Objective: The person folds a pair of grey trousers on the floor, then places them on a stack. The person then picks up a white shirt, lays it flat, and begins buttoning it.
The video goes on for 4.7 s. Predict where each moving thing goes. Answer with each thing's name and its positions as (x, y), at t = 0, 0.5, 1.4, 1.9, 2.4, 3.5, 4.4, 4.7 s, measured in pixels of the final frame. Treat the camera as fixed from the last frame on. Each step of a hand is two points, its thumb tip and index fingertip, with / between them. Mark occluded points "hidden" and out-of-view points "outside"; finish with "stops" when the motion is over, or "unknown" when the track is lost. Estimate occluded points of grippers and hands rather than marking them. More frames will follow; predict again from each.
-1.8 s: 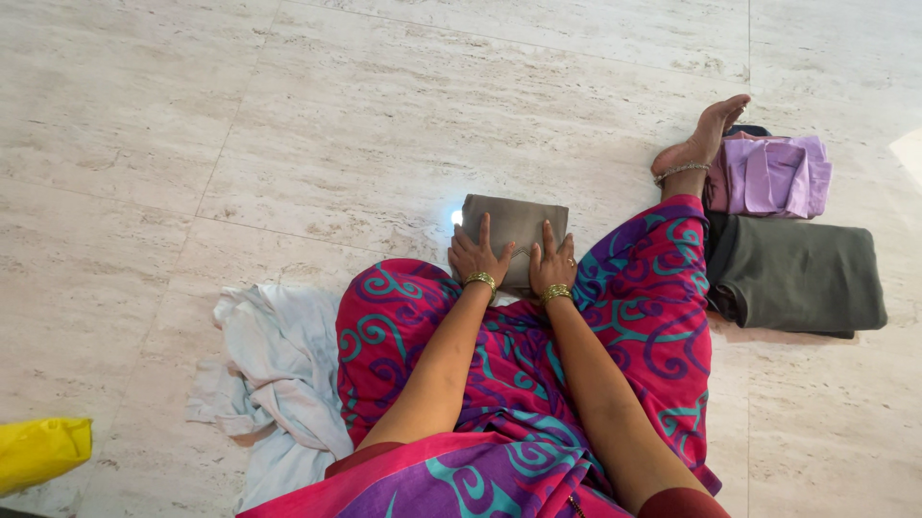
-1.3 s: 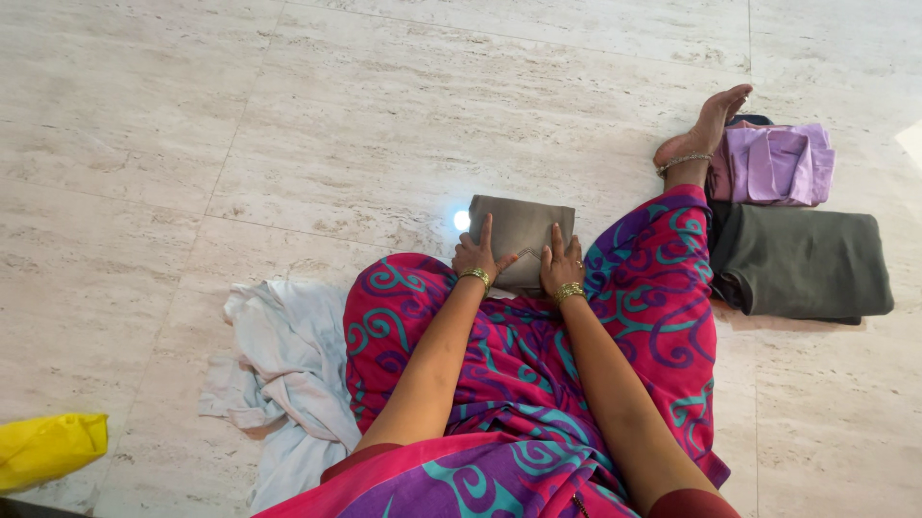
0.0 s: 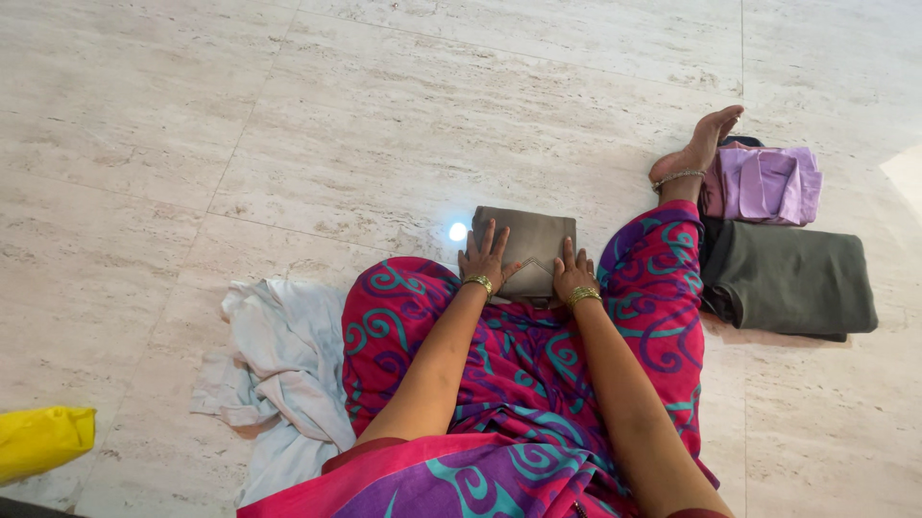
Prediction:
grey-brown folded trousers: (523, 255) (526, 257) (553, 225) (518, 238) (508, 205) (519, 245) (519, 248) (520, 257)
left hand: (521, 266)/(506, 227) (506, 267)/(462, 260) (497, 241)/(491, 240) (513, 265)/(470, 241) (495, 233)/(450, 206) (505, 269)/(514, 246) (507, 248)/(499, 242) (494, 262)/(485, 252)
right hand: (556, 259)/(570, 237) (516, 308)/(514, 260) (567, 248)/(562, 238) (531, 270)/(526, 289) (516, 245)/(515, 250) (536, 278)/(524, 248) (534, 284)/(524, 267) (526, 292)/(528, 289)

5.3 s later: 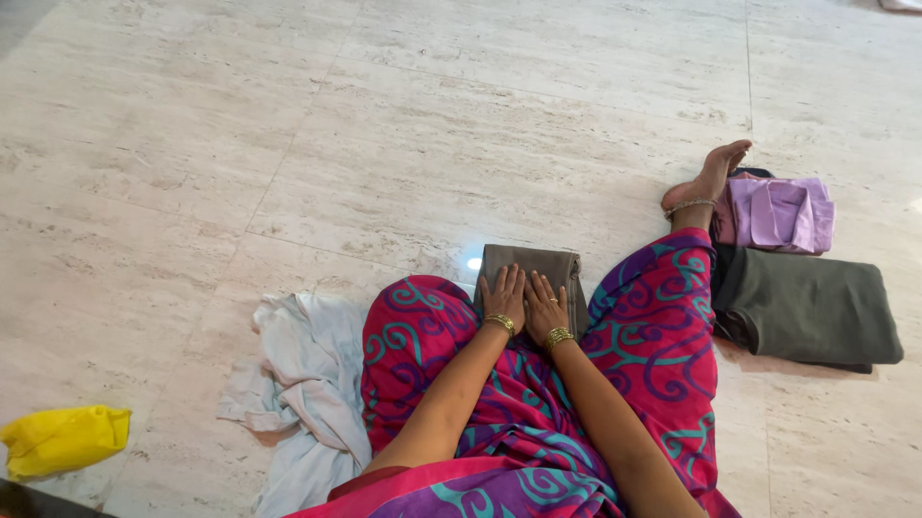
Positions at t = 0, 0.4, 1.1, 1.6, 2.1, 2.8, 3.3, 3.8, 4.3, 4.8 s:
left hand: (519, 300)/(520, 270) (522, 300)/(518, 270) (519, 299)/(515, 269) (521, 300)/(518, 270) (522, 298)/(517, 268) (524, 300)/(514, 265) (518, 308)/(520, 278) (542, 318)/(529, 273) (526, 294)/(509, 260) (530, 312)/(512, 269)

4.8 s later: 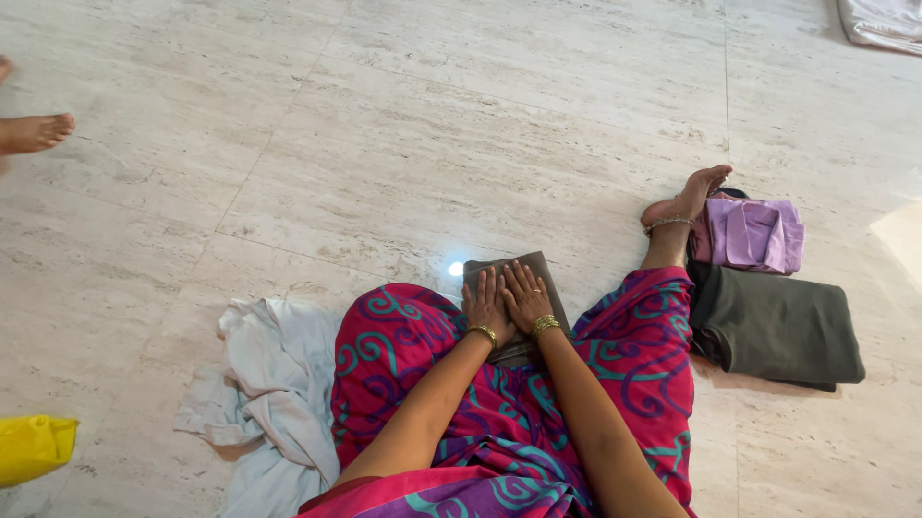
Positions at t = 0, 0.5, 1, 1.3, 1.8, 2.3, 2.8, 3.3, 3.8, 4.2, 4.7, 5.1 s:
grey-brown folded trousers: (513, 304) (509, 302) (510, 301) (509, 300) (511, 299) (509, 302) (514, 299) (513, 302) (521, 301) (534, 272) (522, 285) (522, 287)
left hand: (516, 322)/(500, 278) (520, 319)/(498, 273) (521, 317)/(498, 272) (519, 316)/(498, 272) (515, 319)/(496, 273) (514, 310)/(500, 273) (500, 298)/(495, 265) (503, 294)/(455, 272) (506, 288)/(498, 282) (491, 283)/(497, 266) (505, 285)/(466, 283) (509, 295)/(501, 276)
right hand: (502, 291)/(504, 265) (515, 283)/(527, 257) (544, 280)/(563, 266) (531, 281)/(547, 259) (505, 288)/(508, 264) (523, 287)/(536, 263) (533, 313)/(543, 280) (530, 312)/(543, 278) (544, 301)/(553, 296) (571, 282)/(574, 264) (556, 286)/(553, 287) (550, 292)/(543, 285)

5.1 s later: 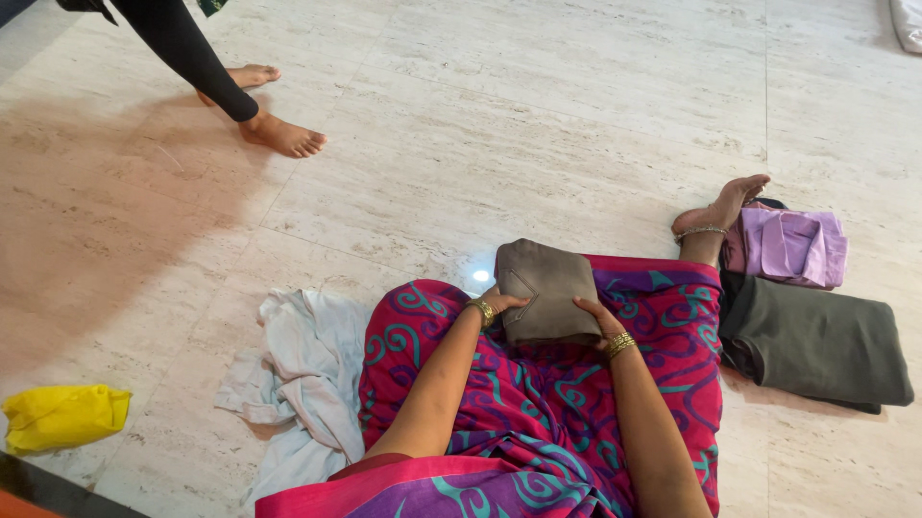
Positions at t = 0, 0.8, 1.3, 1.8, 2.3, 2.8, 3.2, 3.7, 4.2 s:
grey-brown folded trousers: (547, 292) (590, 258) (545, 275) (538, 275) (532, 270) (530, 268) (529, 270) (529, 270) (533, 277)
left hand: (534, 300)/(526, 281) (538, 362)/(560, 356) (577, 412)/(557, 400) (553, 353)/(546, 351) (534, 286)/(532, 257) (532, 282)/(529, 254) (530, 283)/(528, 256) (529, 283)/(527, 257) (533, 283)/(521, 251)
right hand: (576, 297)/(569, 290) (612, 289)/(621, 264) (575, 298)/(601, 289) (564, 280)/(580, 261) (534, 287)/(539, 262) (531, 282)/(536, 258) (530, 284)/(534, 260) (530, 284)/(534, 261) (551, 277)/(568, 259)

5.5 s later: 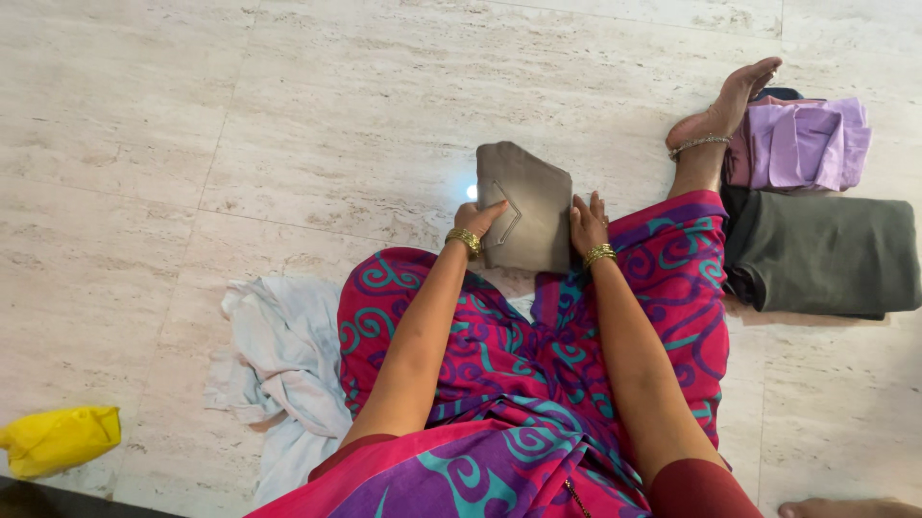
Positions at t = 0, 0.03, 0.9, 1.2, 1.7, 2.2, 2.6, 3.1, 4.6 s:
grey-brown folded trousers: (523, 209) (521, 204) (524, 203) (520, 213) (524, 219) (528, 212) (535, 209) (537, 208) (861, 239)
left hand: (509, 201)/(496, 209) (510, 200)/(495, 206) (512, 182)/(511, 165) (522, 225)/(507, 186) (523, 212)/(499, 182) (509, 218)/(467, 195) (514, 221)/(481, 232) (510, 212)/(515, 207) (532, 243)/(530, 249)
right hand: (571, 205)/(575, 191) (573, 203)/(576, 190) (545, 175)/(544, 159) (502, 198)/(508, 176) (566, 205)/(571, 182) (592, 278)/(606, 272) (580, 207)/(609, 208) (592, 201)/(571, 217) (869, 257)/(847, 255)

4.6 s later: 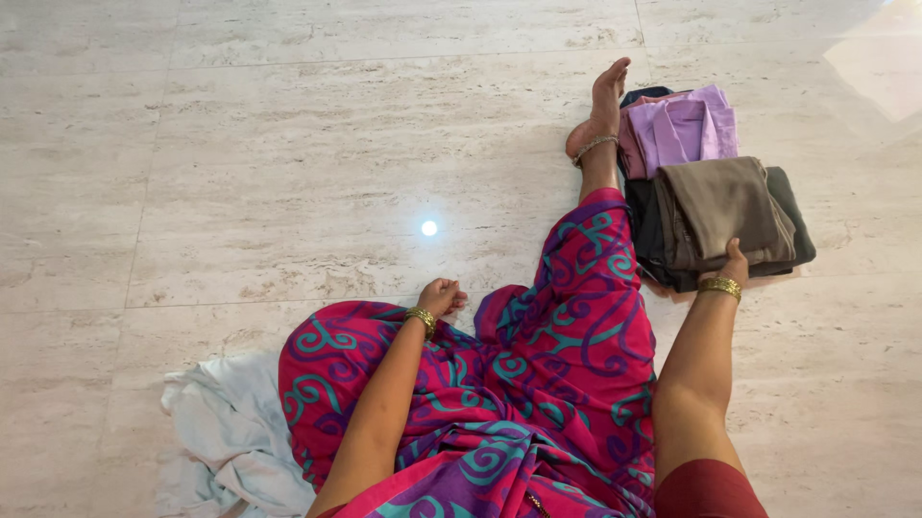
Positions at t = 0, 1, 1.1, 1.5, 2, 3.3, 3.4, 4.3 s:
white shirt: (235, 436) (235, 436) (235, 436) (235, 436) (235, 436) (235, 436) (235, 436) (222, 358)
left hand: (459, 279)/(459, 285) (489, 312)/(481, 305) (496, 312)/(491, 306) outside (508, 457)/(509, 452) (369, 318)/(390, 304) (320, 307)/(331, 293) (209, 295)/(187, 299)
right hand: (736, 227)/(723, 229) (642, 211)/(679, 210) (610, 211)/(634, 201) (557, 228)/(557, 224) (550, 231)/(549, 227) (546, 229)/(546, 227) stops

